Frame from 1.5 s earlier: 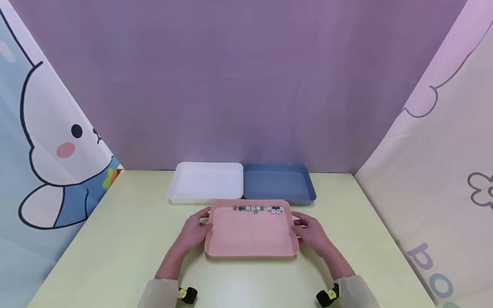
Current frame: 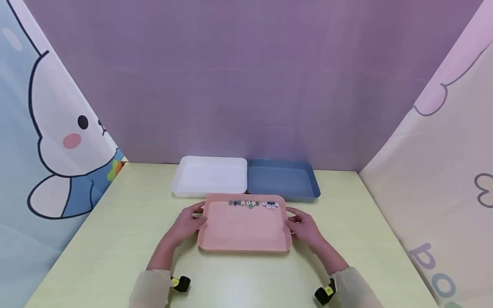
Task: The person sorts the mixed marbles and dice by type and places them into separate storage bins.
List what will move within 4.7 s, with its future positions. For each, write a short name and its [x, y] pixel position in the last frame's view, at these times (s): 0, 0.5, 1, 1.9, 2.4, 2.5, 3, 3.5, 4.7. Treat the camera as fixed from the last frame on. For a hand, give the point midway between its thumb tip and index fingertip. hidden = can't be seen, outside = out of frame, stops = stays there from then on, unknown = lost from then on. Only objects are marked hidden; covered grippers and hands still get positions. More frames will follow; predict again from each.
small white die: [243, 203] [243, 203] [243, 203] hidden hidden hidden [239, 206] [239, 204] [249, 179]
right hand: [284, 215] [280, 215] [279, 204] [240, 203] [241, 204] [242, 204] [239, 206] [238, 205] [247, 181]

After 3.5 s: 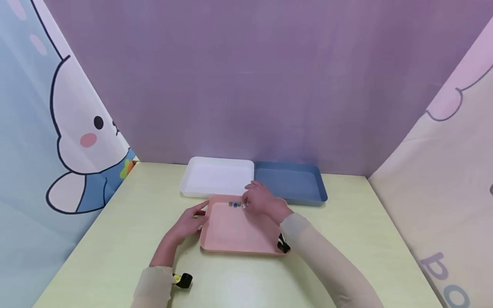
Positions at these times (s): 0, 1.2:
small white die: [244, 205] [254, 181]
right hand: [244, 206] [253, 183]

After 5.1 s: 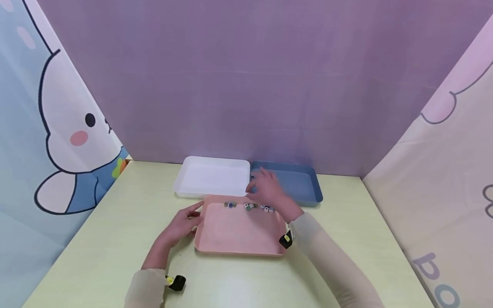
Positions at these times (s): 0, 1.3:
right hand: [245, 195] [243, 207]

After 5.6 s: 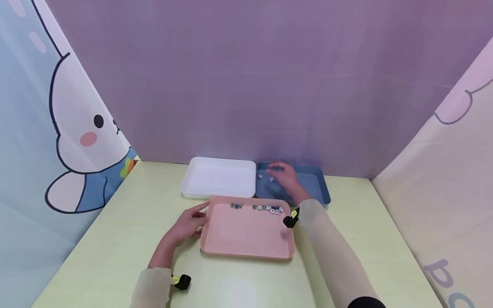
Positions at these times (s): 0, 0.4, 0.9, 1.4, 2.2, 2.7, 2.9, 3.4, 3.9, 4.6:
small white die: [260, 207] [260, 207] [260, 207] hidden hidden hidden [255, 207] [258, 191] [270, 173] [281, 164]
right hand: [267, 169] [259, 181] [258, 198] [260, 205] [261, 209] [256, 206] [255, 206] [257, 194] [269, 175] [280, 166]

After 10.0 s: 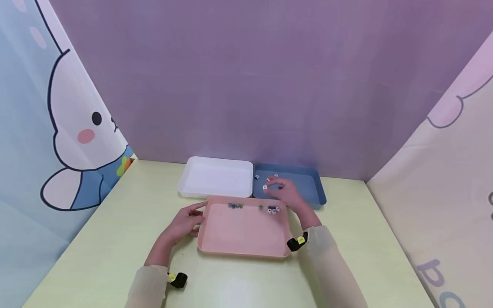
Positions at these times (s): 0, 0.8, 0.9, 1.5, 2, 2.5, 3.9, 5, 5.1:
small white die: [265, 187] [284, 175] [286, 174] [290, 169] [290, 174] [289, 174] hidden [282, 182] [282, 182]
right hand: [264, 190] [283, 176] [285, 177] [289, 171] [289, 175] [287, 176] [273, 195] [271, 210] [271, 211]

